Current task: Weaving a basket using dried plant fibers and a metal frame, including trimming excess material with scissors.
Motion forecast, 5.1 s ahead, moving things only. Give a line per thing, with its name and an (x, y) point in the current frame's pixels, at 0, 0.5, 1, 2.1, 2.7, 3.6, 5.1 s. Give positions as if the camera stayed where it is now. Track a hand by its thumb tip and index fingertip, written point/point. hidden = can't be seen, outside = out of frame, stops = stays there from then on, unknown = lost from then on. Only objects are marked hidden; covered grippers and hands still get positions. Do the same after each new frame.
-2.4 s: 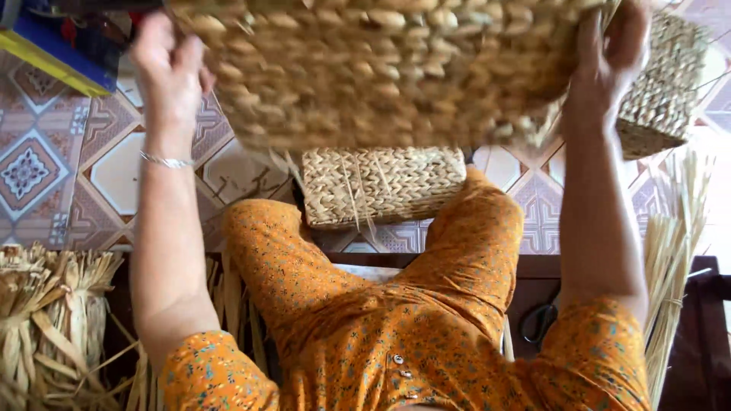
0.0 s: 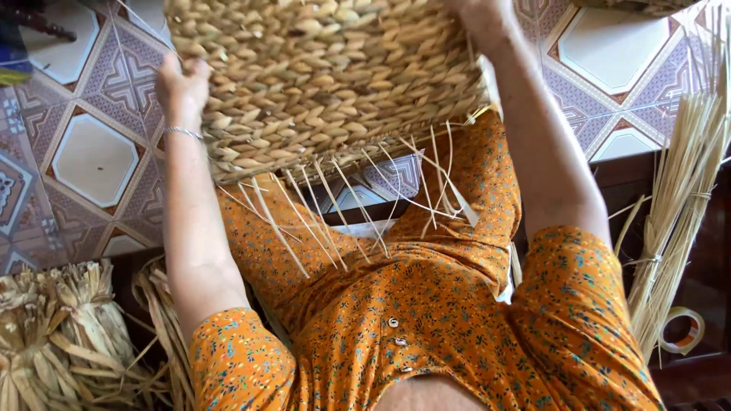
partly woven basket on a yellow metal frame: (331, 80) (339, 81) (340, 84) (350, 93) (341, 100) (353, 90) (333, 59)
left hand: (200, 62)/(184, 57) (372, 136)/(366, 105) (403, 147)/(412, 120) (413, 161)/(406, 114) (331, 200)/(329, 205) (332, 182)/(321, 187) (210, 79)/(201, 87)

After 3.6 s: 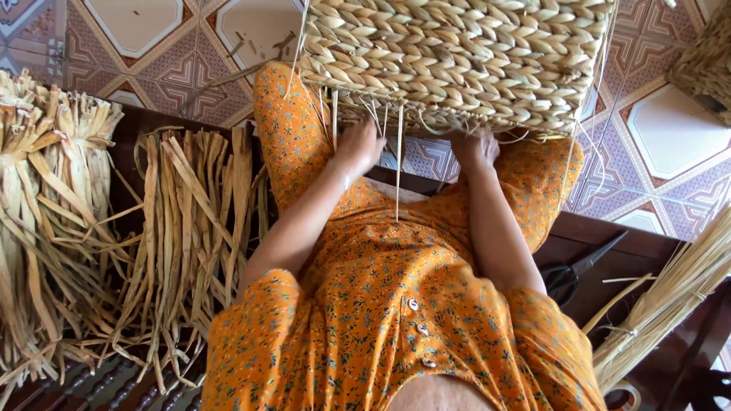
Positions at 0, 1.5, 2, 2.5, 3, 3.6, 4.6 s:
partly woven basket on a yellow metal frame: (455, 55) (467, 20) (447, 45) outside (454, 84) (453, 132) (474, 112)
left hand: (385, 139)/(371, 138) outside outside outside (325, 61)/(340, 49) (315, 125)/(322, 117) (327, 124)/(325, 51)
right hand: (450, 131)/(469, 124) (627, 40)/(644, 29) outside/(636, 9) outside (634, 130)/(610, 125) (628, 175)/(603, 159) (610, 223)/(649, 172)

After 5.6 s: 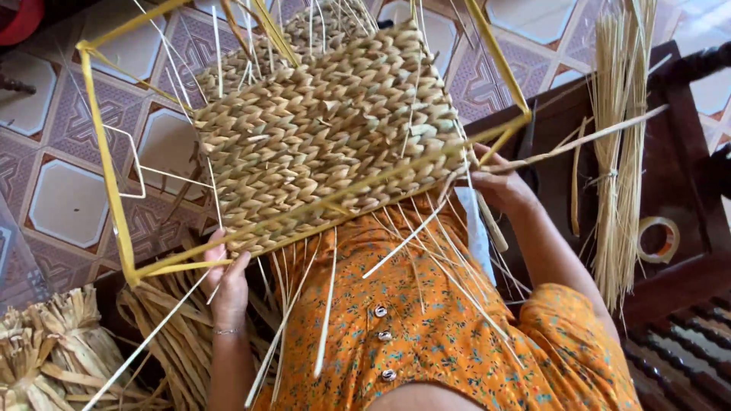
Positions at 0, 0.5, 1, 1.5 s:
partly woven basket on a yellow metal frame: (329, 139) (309, 146) (321, 148) (323, 148)
black scissors: hidden (504, 141) (568, 239) (534, 252)
left hand: (249, 255)/(228, 232) (232, 261)/(207, 237) (272, 336)/(274, 324) (437, 190)/(414, 186)
right hand: (472, 178)/(462, 147) (498, 177)/(515, 161) (567, 256)/(567, 231) (535, 259)/(482, 244)

